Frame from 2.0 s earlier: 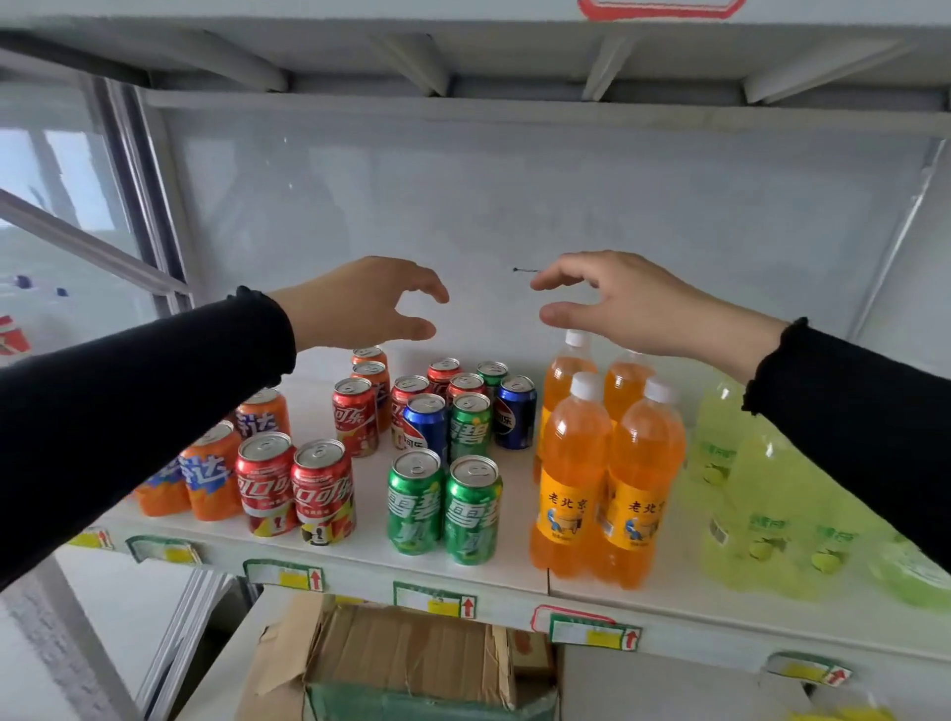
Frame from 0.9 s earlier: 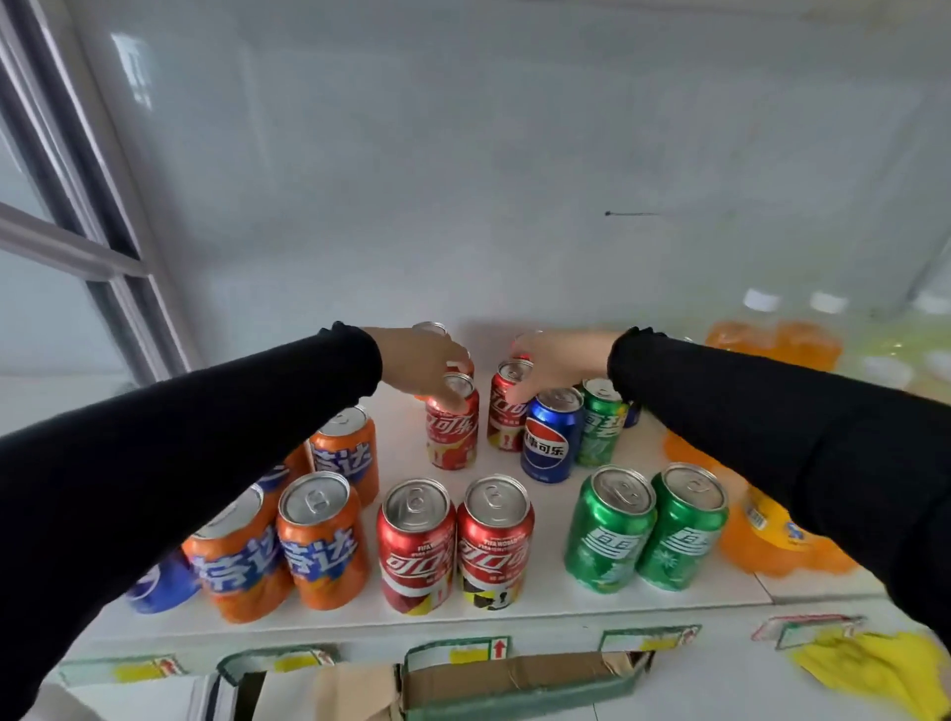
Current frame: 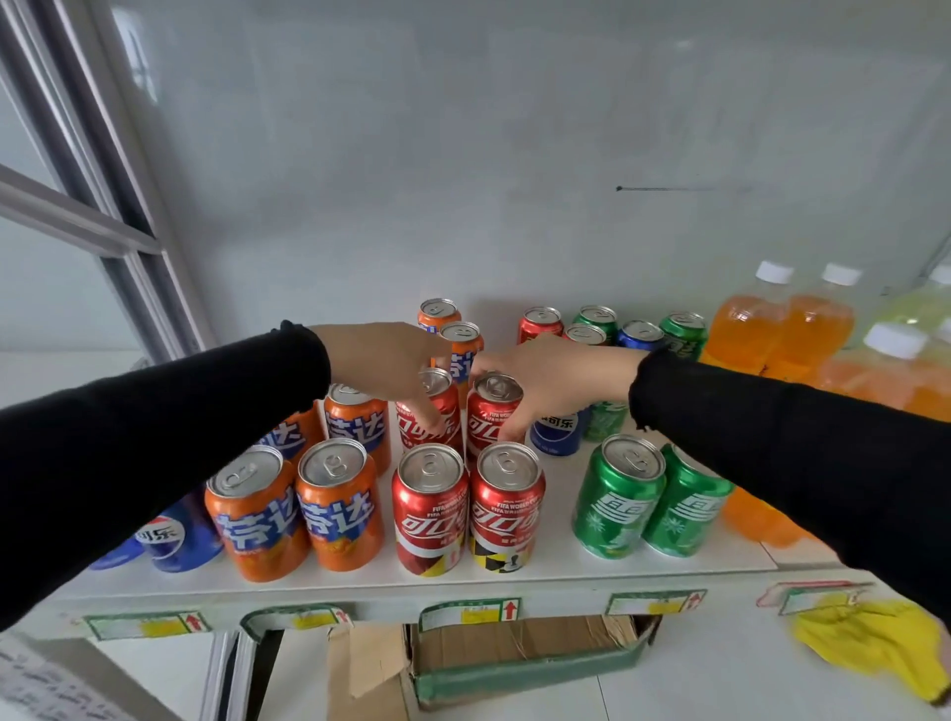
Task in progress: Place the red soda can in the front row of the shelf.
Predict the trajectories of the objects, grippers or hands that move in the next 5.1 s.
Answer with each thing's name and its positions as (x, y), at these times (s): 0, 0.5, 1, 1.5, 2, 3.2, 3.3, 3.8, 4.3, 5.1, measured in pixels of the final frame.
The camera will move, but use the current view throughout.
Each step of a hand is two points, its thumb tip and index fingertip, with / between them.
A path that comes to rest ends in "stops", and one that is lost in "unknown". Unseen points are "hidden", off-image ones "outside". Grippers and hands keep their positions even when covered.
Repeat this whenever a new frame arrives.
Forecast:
orange Fanta can: (437, 315) (437, 315) (437, 315) (434, 337) (339, 349) (311, 372) stops
orange Fanta can: (459, 352) (459, 352) (459, 352) (457, 362) (409, 354) (369, 368) stops
red Coca-Cola can: (541, 324) (541, 324) (541, 324) (541, 324) (541, 324) (541, 324) (541, 324) (539, 345) (504, 326) (432, 366)
red Coca-Cola can: (584, 336) (584, 336) (584, 336) (584, 336) (584, 336) (584, 336) (584, 336) (575, 351) (554, 332) (482, 364)
left hand: (450, 421)/(456, 367) (452, 424)/(456, 383) (418, 314)/(424, 289) (432, 333)/(453, 308) (351, 334)/(358, 308) (433, 294)/(436, 282) (473, 295)/(478, 276) (544, 335)/(557, 303) (512, 320)/(518, 297) (448, 382)/(454, 345)
right hand: (495, 440)/(473, 382) (495, 427)/(473, 385) (479, 336)/(481, 307) (441, 365)/(447, 341) (396, 342)/(409, 320) (502, 264)/(511, 265) (530, 280)/(542, 272) (556, 339)/(582, 342) (549, 313)/(539, 298) (475, 371)/(471, 340)

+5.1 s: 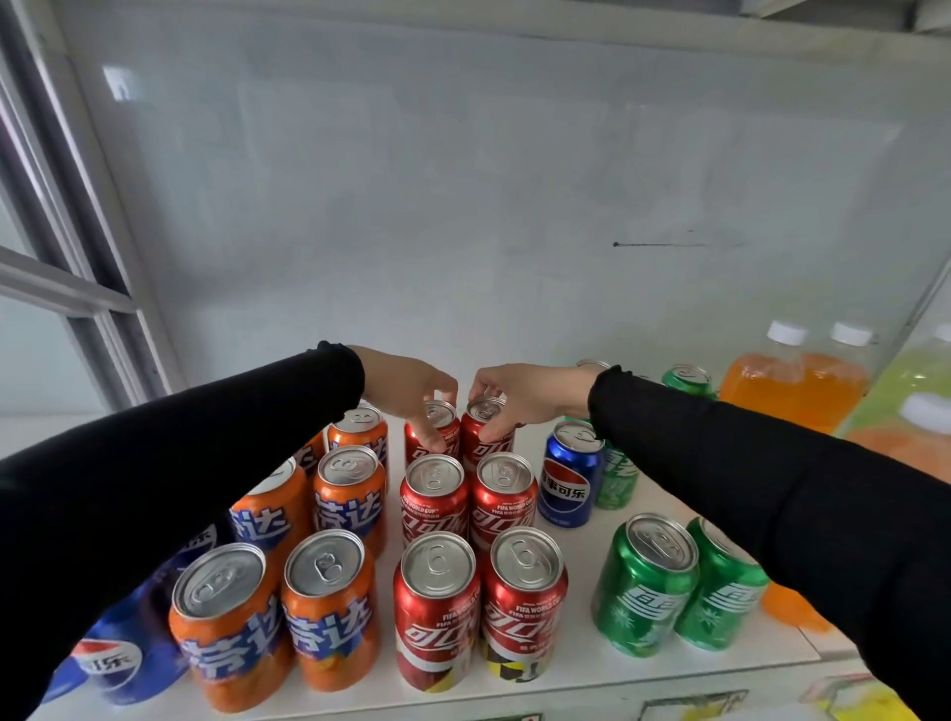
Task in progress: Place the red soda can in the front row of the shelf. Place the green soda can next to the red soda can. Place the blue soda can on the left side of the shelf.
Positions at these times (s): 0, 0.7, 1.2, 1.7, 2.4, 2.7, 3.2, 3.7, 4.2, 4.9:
green Sprite can: (596, 383) (596, 383) (590, 395) (605, 342) (617, 484) (608, 497) (605, 483) stops
green Sprite can: (617, 474) (617, 474) (619, 460) (665, 408) (679, 476) (672, 482) stops
blue Pepsi can: (571, 474) (571, 474) (571, 474) (571, 474) (571, 474) (571, 474) (571, 474) (571, 474) (573, 427) (563, 397)
blue Pepsi can: (645, 405) (645, 405) (645, 405) (645, 405) (645, 405) (645, 405) (645, 405) (636, 420) stops
left hand: (449, 451)/(453, 407) (563, 389)/(569, 354) (603, 393)/(604, 363) (613, 324)/(611, 294) (636, 485)/(644, 441) (623, 500)/(648, 461) (614, 415)/(611, 395) (592, 418)/(594, 384) (585, 443)/(589, 420) (586, 391)/(576, 373)
right hand: (477, 437)/(471, 401) (611, 381)/(599, 354) (621, 452)/(596, 407) (661, 393)/(654, 354) (675, 463)/(656, 406) (678, 482)/(650, 432) (675, 391)/(654, 358) (641, 396)/(649, 384) (629, 418)/(636, 399) (630, 417)/(637, 391)

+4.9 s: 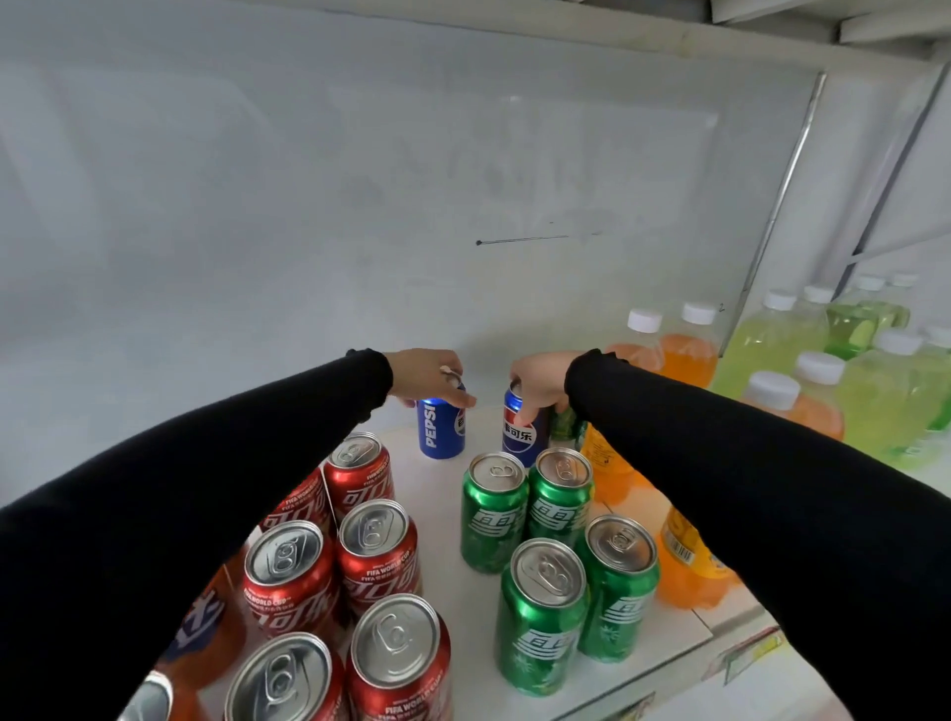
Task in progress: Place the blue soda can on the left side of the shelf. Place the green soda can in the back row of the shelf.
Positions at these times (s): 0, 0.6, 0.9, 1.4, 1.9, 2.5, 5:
blue Pepsi can: (441, 418) (269, 323) outside outside outside stops
blue Pepsi can: (525, 425) (408, 335) (107, 376) outside outside outside outside
green Sprite can: (598, 420) (598, 420) (598, 420) (598, 420) (598, 420) (598, 420) (462, 397)
green Sprite can: hidden hidden hidden hidden hidden (546, 432) (574, 399)
left hand: (470, 403)/(459, 383) (269, 320)/(274, 278) outside outside outside outside (484, 375)/(481, 352)
right hand: (518, 422)/(523, 392) (393, 342)/(403, 306) (133, 354)/(140, 291) outside outside outside (584, 383)/(584, 375)

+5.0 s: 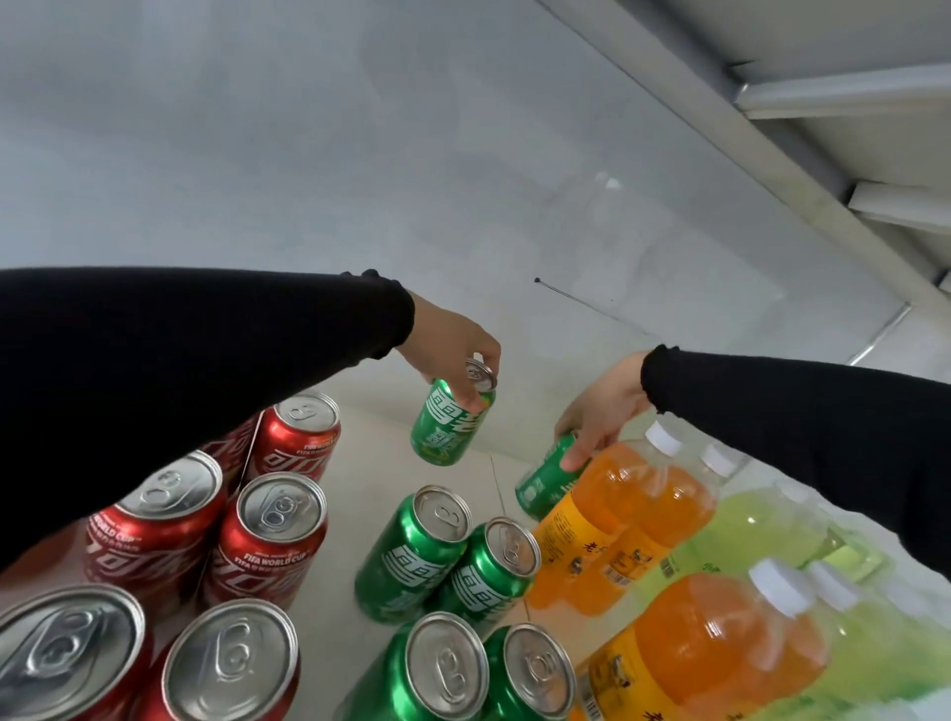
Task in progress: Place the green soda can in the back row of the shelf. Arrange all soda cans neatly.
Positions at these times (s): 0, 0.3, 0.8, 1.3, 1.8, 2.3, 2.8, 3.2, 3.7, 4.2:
green Sprite can: (450, 416) (423, 423) (412, 467) (424, 466) (429, 456) stops
green Sprite can: (553, 479) (536, 449) (491, 483) (484, 481) (490, 472) stops
left hand: (479, 406)/(486, 383) (452, 417)/(451, 390) (445, 470)/(441, 435) (441, 467)/(451, 440) (439, 460)/(457, 404) (77, 685)/(248, 436) unknown
right hand: (569, 468)/(571, 460) (539, 441)/(543, 416) (458, 465)/(511, 464) (484, 484)/(487, 452) (485, 458)/(488, 397) (300, 633)/(307, 495) unknown

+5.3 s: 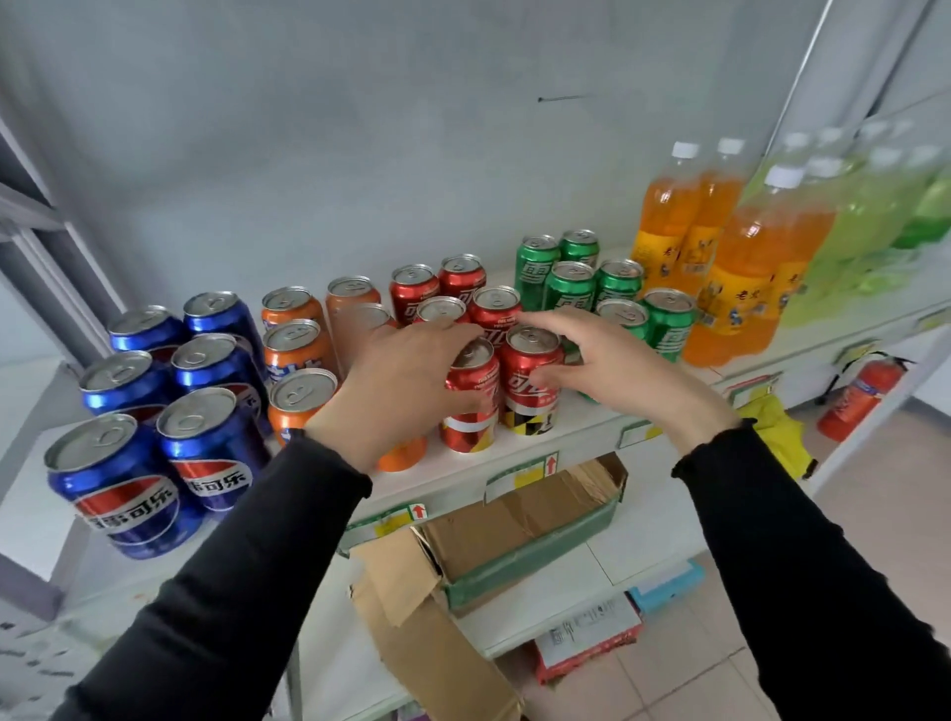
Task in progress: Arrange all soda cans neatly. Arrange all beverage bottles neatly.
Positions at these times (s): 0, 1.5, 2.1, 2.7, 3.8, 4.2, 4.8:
green Sprite can: (569, 288) (569, 288) (591, 284) (642, 277) stops
left hand: (491, 388)/(484, 324) (643, 335)/(623, 292) (593, 290)/(568, 261) (571, 229)/(542, 208) (571, 238)/(547, 197) (709, 204)/(712, 161) (796, 246)/(767, 180)
right hand: (532, 378)/(516, 309) (670, 323)/(645, 283) (611, 272)/(602, 262) (598, 215)/(593, 211) (587, 212)/(574, 195) (795, 203)/(779, 186) (779, 307)/(788, 253)

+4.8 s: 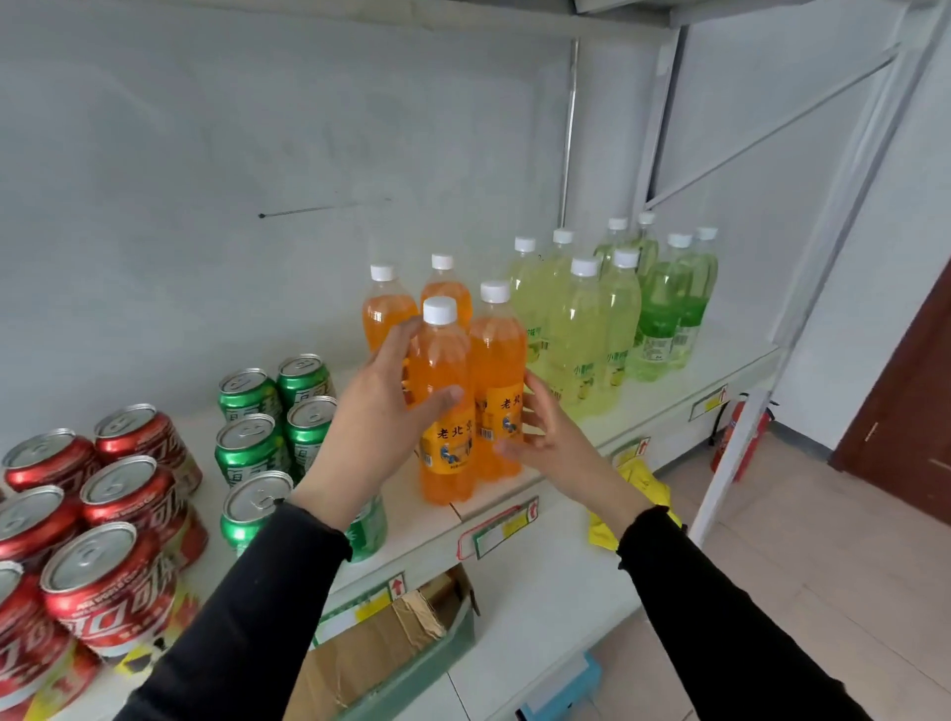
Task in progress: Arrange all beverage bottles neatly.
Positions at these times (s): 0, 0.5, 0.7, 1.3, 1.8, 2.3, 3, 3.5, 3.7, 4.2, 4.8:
yellow-green lime soda bottle: (575, 342) (575, 342) (575, 342) (575, 342) (584, 342) (622, 327) stops
left hand: (463, 386)/(426, 314) (465, 381)/(422, 318) (477, 381)/(428, 314) (617, 331)/(574, 267) (610, 334)/(571, 280) (638, 322)/(604, 264) (717, 288)/(665, 259) (737, 233)/(680, 217) (690, 172)/(663, 150) (625, 244)/(614, 234) (580, 220)/(556, 203)
right hand: (486, 443)/(512, 370) (492, 440)/(515, 358) (499, 441)/(519, 360) (623, 373)/(640, 331) (599, 394)/(601, 338) (649, 365)/(637, 342) (686, 351)/(680, 296) (741, 257)/(695, 261) (697, 207)/(674, 208) (648, 241)/(636, 228) (646, 192)/(619, 173)

